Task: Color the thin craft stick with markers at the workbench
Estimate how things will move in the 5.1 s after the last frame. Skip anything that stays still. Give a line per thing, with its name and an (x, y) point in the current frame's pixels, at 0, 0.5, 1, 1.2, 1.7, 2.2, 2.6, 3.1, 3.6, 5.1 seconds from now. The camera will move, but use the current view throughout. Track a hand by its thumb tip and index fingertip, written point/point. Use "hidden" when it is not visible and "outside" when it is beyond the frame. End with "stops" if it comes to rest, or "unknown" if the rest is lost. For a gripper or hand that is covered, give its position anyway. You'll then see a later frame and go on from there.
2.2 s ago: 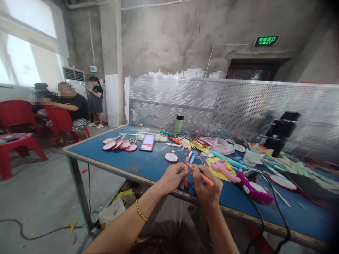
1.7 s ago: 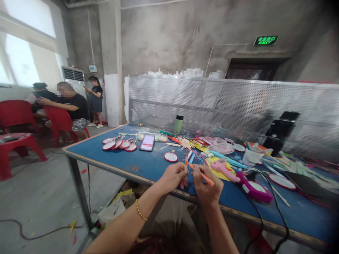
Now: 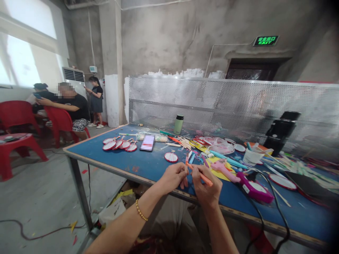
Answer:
thin craft stick: (186, 162) (186, 162) (187, 162) (187, 161) (187, 162) (187, 161) (187, 161) (187, 161) (187, 161) (195, 135)
orange marker: (201, 175) (202, 176) (202, 176) (201, 175) (203, 175) (201, 175) (201, 174) (200, 174) (200, 174) (200, 155)
left hand: (191, 171)/(187, 176) (191, 171)/(188, 175) (190, 172)/(188, 176) (190, 172)/(188, 176) (190, 171)/(188, 176) (190, 172)/(187, 176) (190, 172)/(188, 176) (190, 172)/(187, 176) (190, 172)/(188, 176) (198, 145)/(197, 147)
right hand: (196, 168)/(191, 170) (197, 168)/(192, 170) (196, 167)/(191, 170) (196, 167)/(192, 170) (198, 168)/(193, 169) (196, 167)/(192, 170) (196, 167)/(191, 168) (195, 167)/(190, 168) (195, 166)/(191, 168) (204, 157)/(199, 157)

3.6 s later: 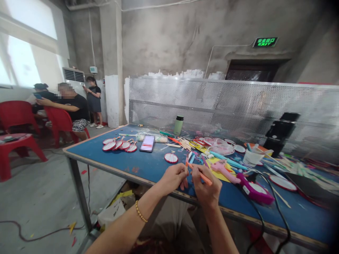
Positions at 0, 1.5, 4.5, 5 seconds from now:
thin craft stick: (187, 162) (196, 136) (195, 148) (191, 148)
orange marker: (201, 175) (201, 155) (196, 162) (196, 162)
left hand: (190, 173)/(188, 177) (198, 146)/(198, 147) (194, 157)/(192, 159) (193, 156)/(191, 158)
right hand: (196, 167)/(191, 169) (204, 157)/(199, 158) unknown

